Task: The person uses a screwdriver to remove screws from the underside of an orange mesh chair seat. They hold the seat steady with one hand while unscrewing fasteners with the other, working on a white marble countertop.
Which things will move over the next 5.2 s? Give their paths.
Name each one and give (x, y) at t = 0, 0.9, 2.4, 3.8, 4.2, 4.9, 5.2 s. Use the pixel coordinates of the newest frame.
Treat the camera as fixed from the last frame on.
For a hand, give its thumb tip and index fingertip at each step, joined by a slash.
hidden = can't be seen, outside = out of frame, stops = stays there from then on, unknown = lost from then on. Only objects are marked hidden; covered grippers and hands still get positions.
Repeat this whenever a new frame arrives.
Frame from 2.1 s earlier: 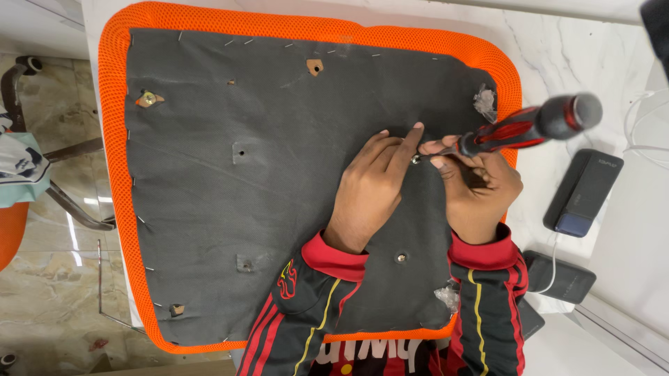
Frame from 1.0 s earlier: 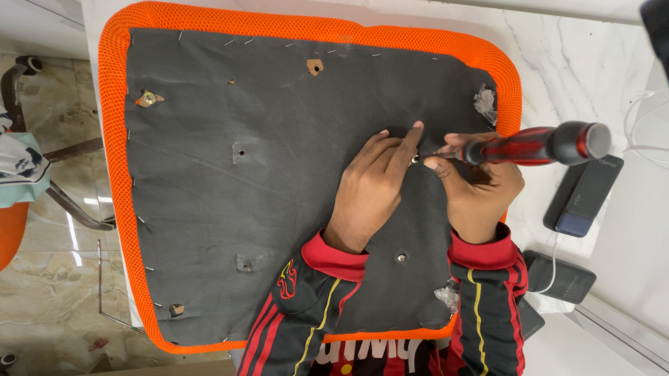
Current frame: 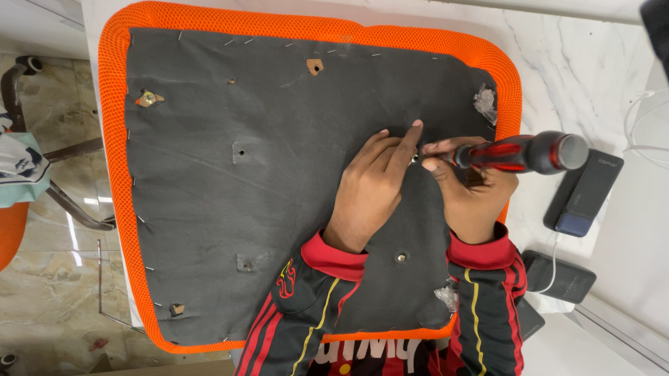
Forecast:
red and black screwdriver: (502, 155) (507, 133) (500, 161) (502, 149) (502, 138) (398, 157) (431, 155)
left hand: (396, 157)/(417, 122) (400, 155)/(417, 123) (396, 155)/(417, 119) (394, 156)/(421, 123) (395, 157)/(419, 122) (403, 161)/(421, 129) (412, 162)/(415, 117)
right hand: (426, 152)/(439, 143) (429, 154)/(444, 134) (431, 153)/(442, 151) (423, 161)/(436, 151) (435, 164)/(448, 139) (414, 160)/(422, 150) (416, 164)/(429, 150)

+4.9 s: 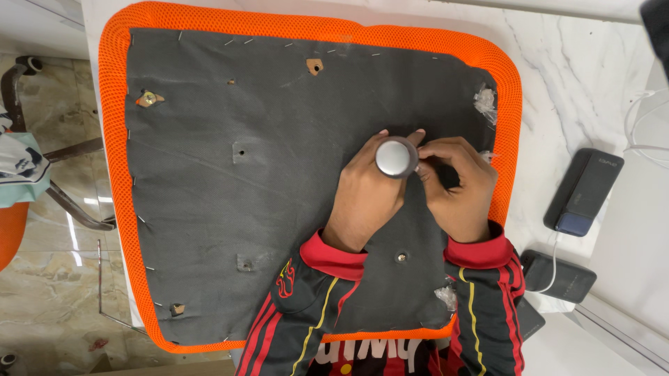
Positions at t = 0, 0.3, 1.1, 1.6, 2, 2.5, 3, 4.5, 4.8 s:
orange mesh chair seat with black underside: (303, 180) (303, 179) (304, 180) (304, 180) (304, 180) (302, 181) (303, 180) (213, 176) (208, 191)
red and black screwdriver: (398, 158) (432, 155) (490, 161) (507, 156) (523, 148) (520, 88) (459, 93) (423, 135) (399, 138)
left hand: (403, 161)/(421, 130) (412, 162)/(415, 117) (412, 153)/(426, 119) (413, 153)/(424, 116) (411, 152)/(424, 117) (441, 210)/(439, 139) (422, 174)/(441, 133) (406, 192)/(409, 153) (415, 198)/(419, 178)
right hand: (414, 160)/(422, 151) (417, 164)/(429, 151) (428, 158)/(447, 149) (432, 155)/(446, 150) (434, 150)/(452, 147) (506, 124)/(495, 131) (474, 124)/(481, 136) (444, 162)/(449, 162) (425, 171)/(422, 165)

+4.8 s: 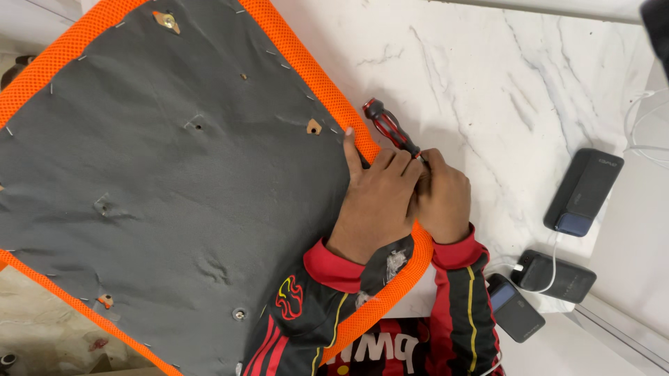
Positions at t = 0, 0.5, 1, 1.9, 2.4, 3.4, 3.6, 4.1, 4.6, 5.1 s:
orange mesh chair seat with black underside: (201, 190) (200, 201) (215, 216) (215, 216) (204, 178) (217, 186) (223, 188) (233, 188) stops
red and black screwdriver: (395, 134) (414, 127) (437, 122) (425, 130) (468, 133) (546, 146) (580, 175) (582, 203) (570, 178) (485, 195)
small brass screw: (168, 20) (168, 20) (168, 20) (168, 20) (168, 20) (168, 20) (168, 20) (168, 20) (431, 177) (431, 179)
left hand: (411, 194)/(416, 173) (416, 201)/(414, 187) (425, 250)/(426, 242) (376, 179)/(333, 110) (367, 252)/(403, 189) (432, 201)/(429, 140) (450, 205)/(443, 142) (429, 178)/(434, 162) (426, 175)/(430, 170) (423, 177)/(427, 174)
right hand: (422, 167)/(418, 160) (424, 151)/(424, 158) (438, 149)/(427, 158) (419, 158)/(408, 163) (447, 156)/(436, 144) (508, 167)/(488, 161) (518, 188)/(504, 177) (500, 174)/(501, 171) (485, 169)/(489, 166) (435, 177)/(456, 173)

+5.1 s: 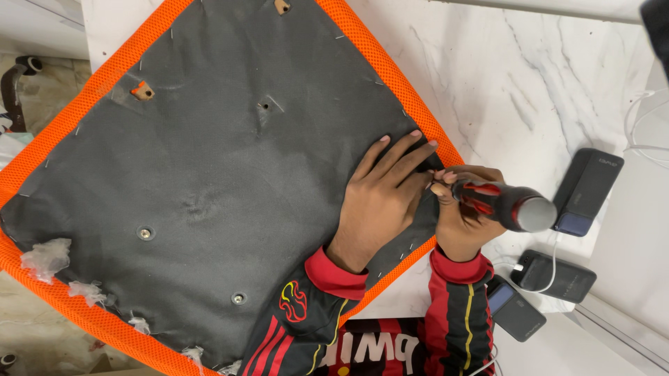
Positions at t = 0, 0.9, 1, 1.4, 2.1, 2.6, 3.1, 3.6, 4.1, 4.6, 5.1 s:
red and black screwdriver: (483, 197) (484, 178) (505, 178) (495, 181) (531, 168) (526, 184) (511, 191) (523, 183) (510, 193) (500, 194) (490, 208)
left hand: (423, 180)/(426, 177) (427, 173)/(421, 170) (427, 173)/(422, 170) (427, 173)/(421, 171) (431, 173)/(421, 169) (429, 175)/(424, 167) stops
right hand: (434, 180)/(455, 175) (434, 166)/(453, 163) (439, 164)/(455, 165) (436, 167)/(454, 168) (442, 160)/(461, 161) (452, 162)/(452, 167) (430, 163)/(449, 168) (446, 166)/(453, 160) (431, 167)/(447, 164) (426, 172)/(445, 172) (426, 170)/(434, 166)

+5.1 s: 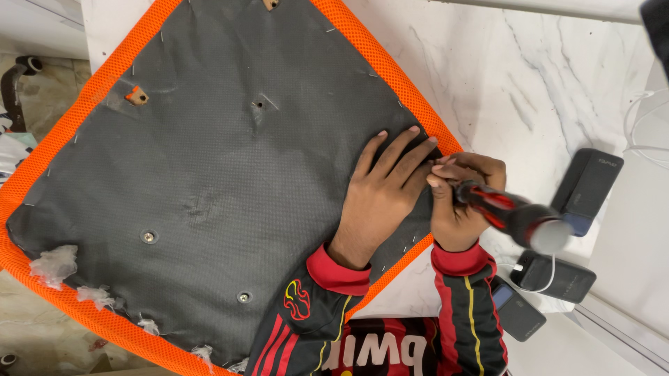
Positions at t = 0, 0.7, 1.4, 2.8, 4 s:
red and black screwdriver: (493, 208) (491, 195) (537, 185) (477, 207) (536, 184)
right hand: (430, 171)/(437, 167) (429, 166)/(447, 162) (445, 171)/(460, 160) (433, 176)/(443, 170) (441, 171)/(461, 164)

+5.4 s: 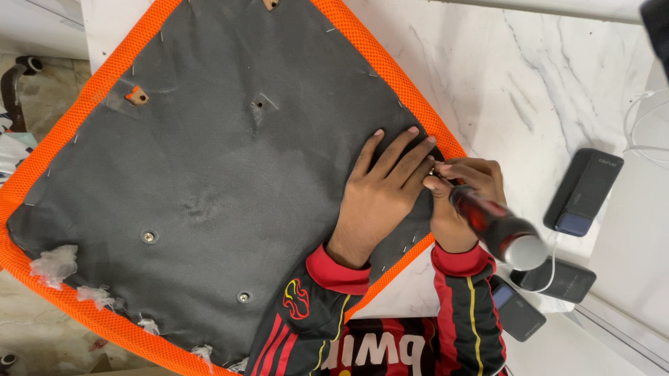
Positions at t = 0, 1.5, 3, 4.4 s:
red and black screwdriver: (481, 214) (528, 205) (554, 179) (530, 191)
right hand: (424, 176)/(446, 168) (447, 171)/(452, 168) (446, 163)/(466, 164) (443, 166)/(451, 164)

